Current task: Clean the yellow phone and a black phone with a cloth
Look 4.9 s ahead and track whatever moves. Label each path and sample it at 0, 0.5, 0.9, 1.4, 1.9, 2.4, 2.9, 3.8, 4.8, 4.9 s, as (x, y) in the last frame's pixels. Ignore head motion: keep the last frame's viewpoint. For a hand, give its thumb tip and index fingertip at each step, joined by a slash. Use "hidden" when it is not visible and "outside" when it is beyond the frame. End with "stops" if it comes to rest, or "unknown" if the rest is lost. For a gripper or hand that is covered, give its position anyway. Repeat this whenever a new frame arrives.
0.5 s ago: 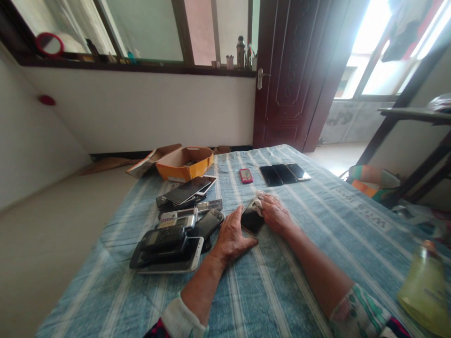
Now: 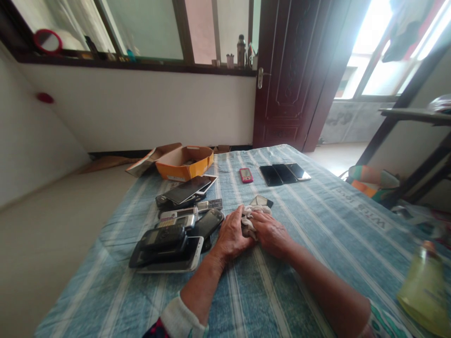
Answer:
white cleaning cloth: (249, 219) (250, 219) (254, 212) (249, 218) (255, 211) (252, 204) (257, 200) (260, 201) (257, 210) (257, 210)
right hand: (256, 228)/(247, 225) (258, 228)/(248, 224) (261, 219)/(251, 214) (256, 227)/(247, 227) (260, 220)/(252, 217) (257, 208)/(249, 206) (262, 203)/(259, 206) (266, 201)/(263, 204) (262, 217)/(253, 213) (262, 217)/(253, 213)

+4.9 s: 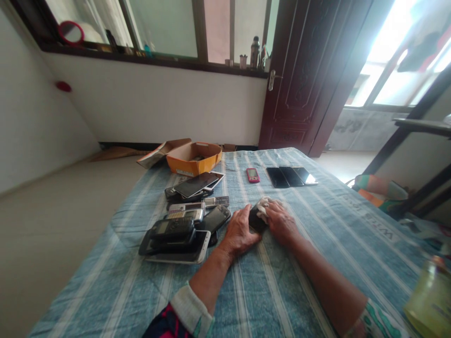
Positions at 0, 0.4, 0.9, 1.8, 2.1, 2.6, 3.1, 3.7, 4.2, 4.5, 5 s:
white cleaning cloth: (263, 209) (255, 217) (254, 221) (253, 219) (262, 209) (258, 207) (255, 210) (255, 209) (257, 206) (256, 204) (253, 213)
left hand: (257, 235)/(253, 206) (249, 233)/(252, 206) (248, 233)/(250, 206) (249, 233)/(250, 205) (247, 233)/(250, 205) (255, 233)/(252, 205) stops
right hand: (268, 217)/(259, 212) (263, 224)/(253, 224) (258, 231)/(250, 233) (257, 227)/(250, 228) (266, 217)/(259, 216) (263, 213)/(255, 213) (260, 217)/(253, 216) (260, 214)/(252, 213) (263, 212)/(255, 212) (263, 207)/(256, 205) (257, 219)/(250, 216)

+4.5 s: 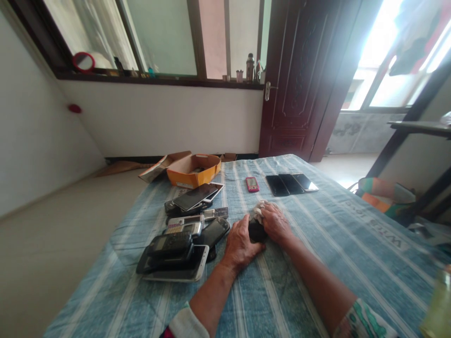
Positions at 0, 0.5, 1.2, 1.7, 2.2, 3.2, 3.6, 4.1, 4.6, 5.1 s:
white cleaning cloth: (257, 214) (254, 224) (254, 229) (260, 229) (264, 224) (254, 224) stops
left hand: (261, 246)/(251, 215) (260, 244)/(250, 215) (258, 247)/(251, 217) (257, 250)/(249, 217) (257, 253)/(251, 217) (258, 258)/(248, 216) stops
right hand: (264, 217)/(257, 215) (258, 231)/(251, 227) (263, 240)/(250, 230) (266, 239)/(256, 228) (268, 231)/(261, 223) (261, 231)/(250, 227) (251, 234)/(240, 229) (250, 235)/(241, 229) (249, 233)/(242, 226) (251, 231)/(244, 227)

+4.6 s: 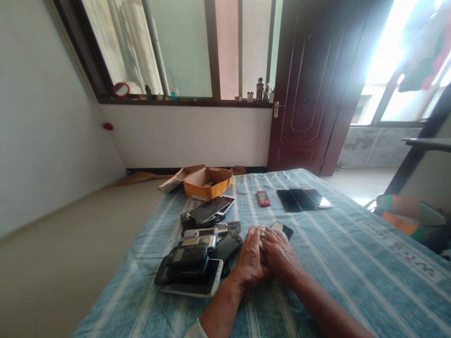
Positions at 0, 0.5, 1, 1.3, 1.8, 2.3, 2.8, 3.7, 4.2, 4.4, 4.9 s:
white cleaning cloth: (264, 236) (265, 238) (268, 232) (268, 234) (266, 247) (273, 232) (266, 246) (273, 242) (276, 240) (278, 243) (276, 244)
right hand: (263, 248)/(256, 241) (265, 246)/(258, 241) (272, 234)/(268, 234) (271, 239)/(266, 239) (267, 249)/(257, 248) (276, 236)/(270, 232) (266, 253)/(256, 255) unknown

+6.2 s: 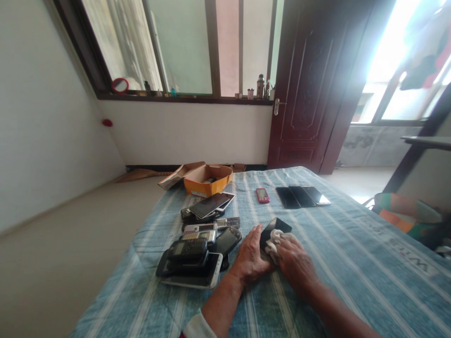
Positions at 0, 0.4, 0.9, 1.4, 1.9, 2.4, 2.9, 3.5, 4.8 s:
white cleaning cloth: (273, 245) (270, 253) (268, 257) (270, 247) (271, 241) (270, 237) (264, 239) stops
right hand: (277, 251)/(271, 252) (275, 261)/(265, 266) (271, 261)/(264, 272) (280, 252)/(267, 253) (279, 246)/(267, 246) (277, 247)/(265, 240) (268, 248)/(256, 247) (265, 243)/(253, 239) (268, 244)/(258, 246)

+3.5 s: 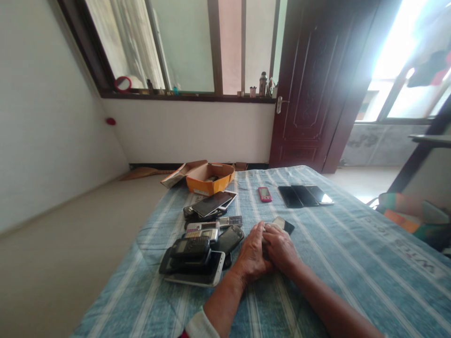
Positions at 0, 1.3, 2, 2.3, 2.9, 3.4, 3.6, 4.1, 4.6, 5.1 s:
right hand: (267, 241)/(255, 238) (270, 243)/(260, 245) (270, 239)/(261, 241) (272, 243)/(261, 244) (269, 243)/(260, 244) (265, 247)/(259, 254) (271, 237)/(262, 239) (273, 238)/(263, 238) (275, 234)/(264, 230) (276, 233)/(265, 229)

